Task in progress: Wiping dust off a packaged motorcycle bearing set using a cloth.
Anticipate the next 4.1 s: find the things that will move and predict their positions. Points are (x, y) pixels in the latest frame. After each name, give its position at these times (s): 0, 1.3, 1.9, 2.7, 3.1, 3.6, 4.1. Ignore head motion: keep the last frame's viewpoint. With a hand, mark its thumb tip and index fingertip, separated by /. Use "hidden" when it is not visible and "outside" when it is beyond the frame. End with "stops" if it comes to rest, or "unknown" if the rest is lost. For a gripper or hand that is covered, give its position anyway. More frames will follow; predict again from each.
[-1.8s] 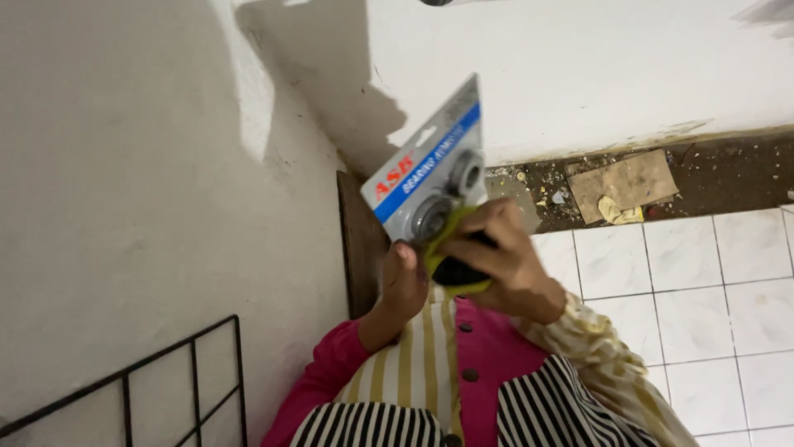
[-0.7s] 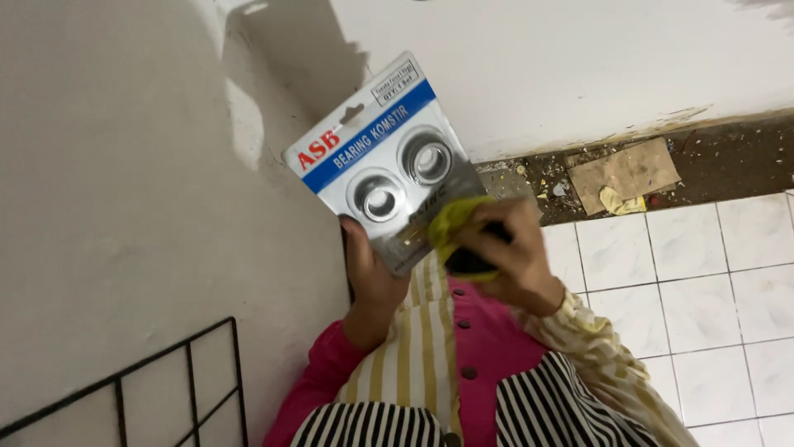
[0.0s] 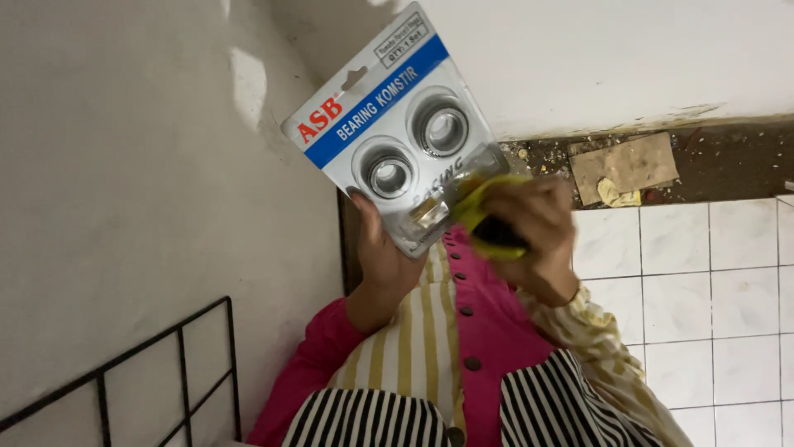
ASB bearing set blister pack: (397, 134) (473, 157) (493, 106) (498, 63) (485, 95) (457, 139) (422, 138)
yellow and black cloth: (491, 220) (600, 103) (564, 71) (497, 125) (537, 113) (604, 81) (572, 138)
left hand: (349, 199)/(381, 158) (417, 196)/(429, 215) (473, 168)/(489, 138) (450, 173)/(461, 162) (455, 171)/(471, 161) (418, 196)/(425, 195) (408, 204)/(395, 200)
right hand: (461, 239)/(470, 206) (566, 125)/(617, 69) (532, 102)/(549, 52) (479, 151)/(494, 101) (526, 157)/(529, 99) (556, 107)/(594, 62) (560, 163)/(567, 96)

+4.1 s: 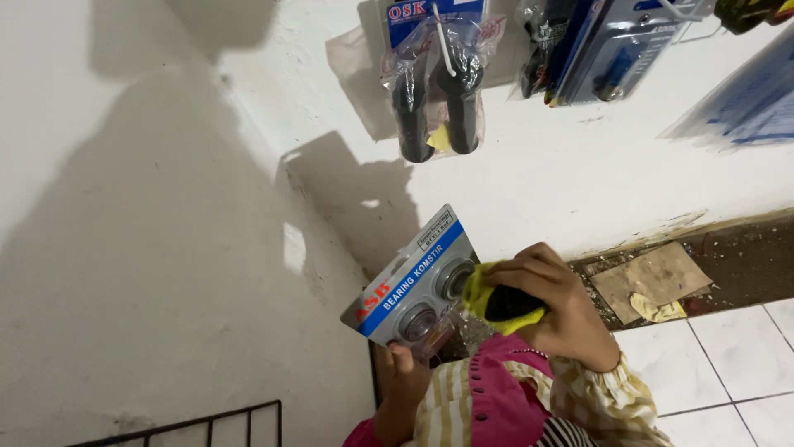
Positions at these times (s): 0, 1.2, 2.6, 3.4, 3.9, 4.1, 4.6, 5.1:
ASB bearing set blister pack: (422, 289) (443, 281) (433, 269) (421, 262) (419, 265) (419, 268) (419, 273) (428, 282)
yellow and black cloth: (502, 299) (474, 302) (539, 259) (458, 321) (460, 319) (469, 301) (463, 312) (503, 269)
left hand: (418, 349)/(406, 347) (429, 333)/(445, 321) (409, 315)/(431, 283) (450, 343)/(438, 323) (450, 347)/(423, 315) (452, 346)/(422, 318) (451, 349)/(425, 325) (413, 332)/(440, 299)
right hand: (502, 316)/(488, 275) (462, 328)/(454, 294) (532, 266)/(548, 230) (449, 339)/(443, 314) (450, 339)/(450, 312) (454, 322)/(455, 293) (451, 327)/(447, 306) (487, 287)/(485, 262)

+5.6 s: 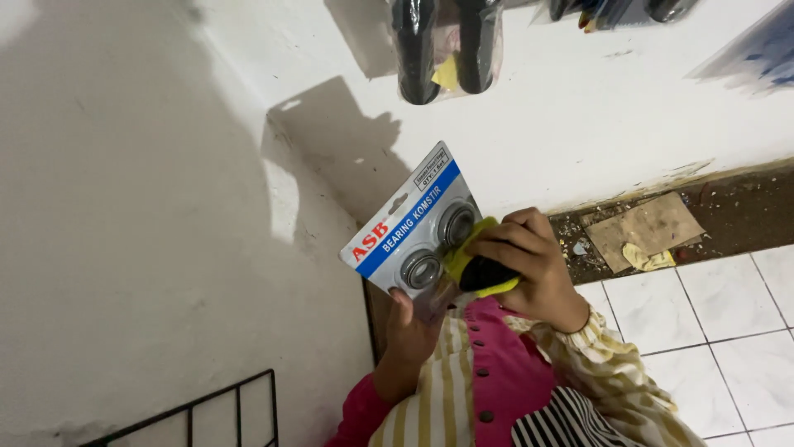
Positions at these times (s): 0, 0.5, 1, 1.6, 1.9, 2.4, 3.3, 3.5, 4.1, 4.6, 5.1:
ASB bearing set blister pack: (418, 232) (444, 243) (458, 238) (452, 234) (450, 237) (450, 224) (445, 219) (440, 219) (447, 219) (424, 239) (423, 244)
yellow and black cloth: (480, 260) (533, 215) (508, 221) (504, 224) (493, 233) (456, 274) (452, 266) (447, 270) (462, 244) (515, 238) (517, 244)
left hand: (443, 299)/(417, 269) (408, 307)/(463, 282) (442, 306)/(450, 261) (437, 300)/(441, 257) (435, 298)/(446, 261) (448, 301)/(450, 266) (449, 295)/(447, 270) (449, 294)/(446, 274) (446, 298)/(446, 265) (446, 305)/(447, 279) (445, 303)/(445, 280)
right hand: (465, 286)/(465, 253) (511, 223)/(527, 194) (482, 250)/(483, 227) (468, 239)/(468, 241) (470, 266)/(468, 245) (433, 312)/(430, 304) (434, 307)/(428, 297) (429, 301)/(426, 302) (439, 269)/(438, 260) (528, 250)/(502, 214) (506, 257)/(498, 222)

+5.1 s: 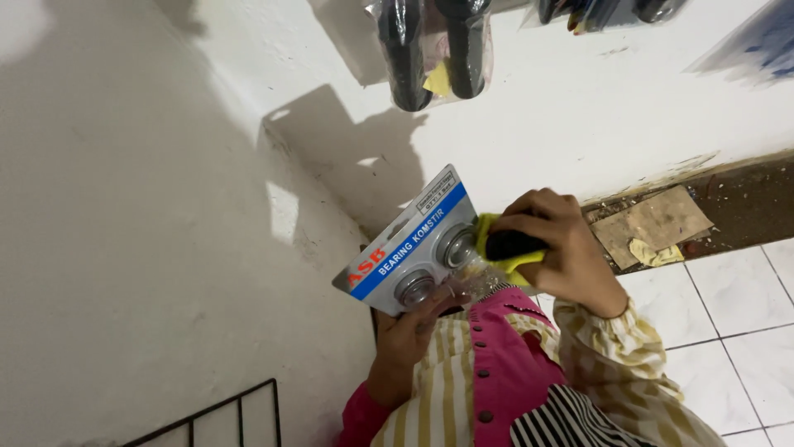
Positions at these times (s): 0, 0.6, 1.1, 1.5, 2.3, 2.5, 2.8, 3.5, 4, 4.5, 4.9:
ASB bearing set blister pack: (417, 248) (415, 251) (437, 242) (444, 246) (454, 227) (461, 211) (447, 229) (455, 248) stops
yellow and black cloth: (509, 246) (501, 230) (449, 276) (473, 253) (469, 250) (458, 265) (444, 291) (519, 209) (504, 212) (481, 257) (486, 255)
left hand: (441, 307)/(439, 283) (430, 303)/(417, 264) (442, 301)/(444, 283) (446, 301)/(451, 280) (438, 300)/(442, 267) (437, 298)/(441, 263) (444, 300)/(444, 273) (451, 306)/(454, 283) (453, 303)/(457, 284) (448, 301)/(451, 277) (449, 301)/(456, 281)
right hand: (499, 259)/(489, 225) (492, 254)/(478, 222) (457, 327)/(437, 278) (461, 295)/(451, 256) (452, 291)/(446, 258) (456, 308)/(441, 266) (456, 328)/(433, 285) (488, 239)/(489, 212) (472, 241)/(477, 211) (467, 276)/(465, 242) (473, 281)/(469, 242)

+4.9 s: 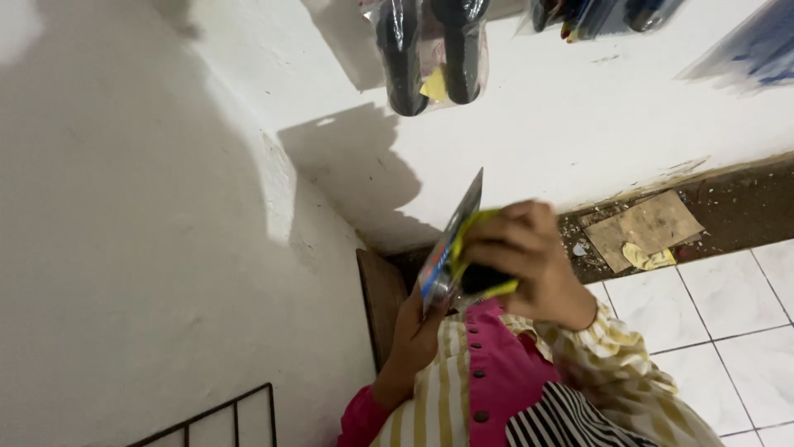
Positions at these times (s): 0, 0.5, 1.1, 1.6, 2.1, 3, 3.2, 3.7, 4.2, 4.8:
ASB bearing set blister pack: (449, 246) (449, 244) (443, 245) (449, 231) (449, 233) (467, 214) (455, 228) (442, 247) (452, 248) (446, 245)
yellow and black cloth: (484, 256) (486, 236) (489, 236) (453, 278) (462, 254) (462, 263) (467, 247) (485, 238) (499, 238) (483, 257)
right hand: (471, 282)/(466, 242) (471, 271)/(464, 238) (465, 257)/(468, 233) (459, 309)/(442, 266) (464, 286)/(446, 246) (447, 295)/(442, 257) (454, 276)/(449, 242) (465, 261)/(470, 224) (488, 274)/(476, 242) (481, 285)/(466, 263)

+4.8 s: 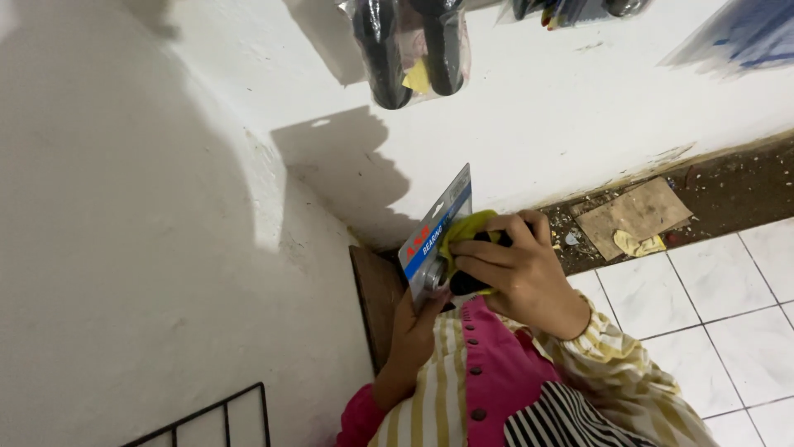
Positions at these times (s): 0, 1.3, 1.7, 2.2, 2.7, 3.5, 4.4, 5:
ASB bearing set blister pack: (437, 241) (417, 237) (410, 233) (416, 226) (407, 234) (405, 225) (423, 217) (409, 216)
yellow and black cloth: (473, 252) (475, 261) (477, 249) (470, 253) (490, 240) (454, 258) (443, 300) (434, 300)
left hand: (440, 300)/(443, 284) (426, 298)/(423, 277) (436, 308)/(432, 297) (430, 307)/(424, 284) (412, 305)/(422, 263) (433, 303)/(414, 289) (438, 295)/(431, 279) (426, 303)/(415, 283)
right hand: (472, 281)/(455, 260) (465, 286)/(455, 259) (474, 270)/(461, 251) (468, 267)/(453, 252) (484, 254)/(475, 226) (436, 279)/(436, 251) (422, 300)/(429, 263) (426, 308)/(416, 288)

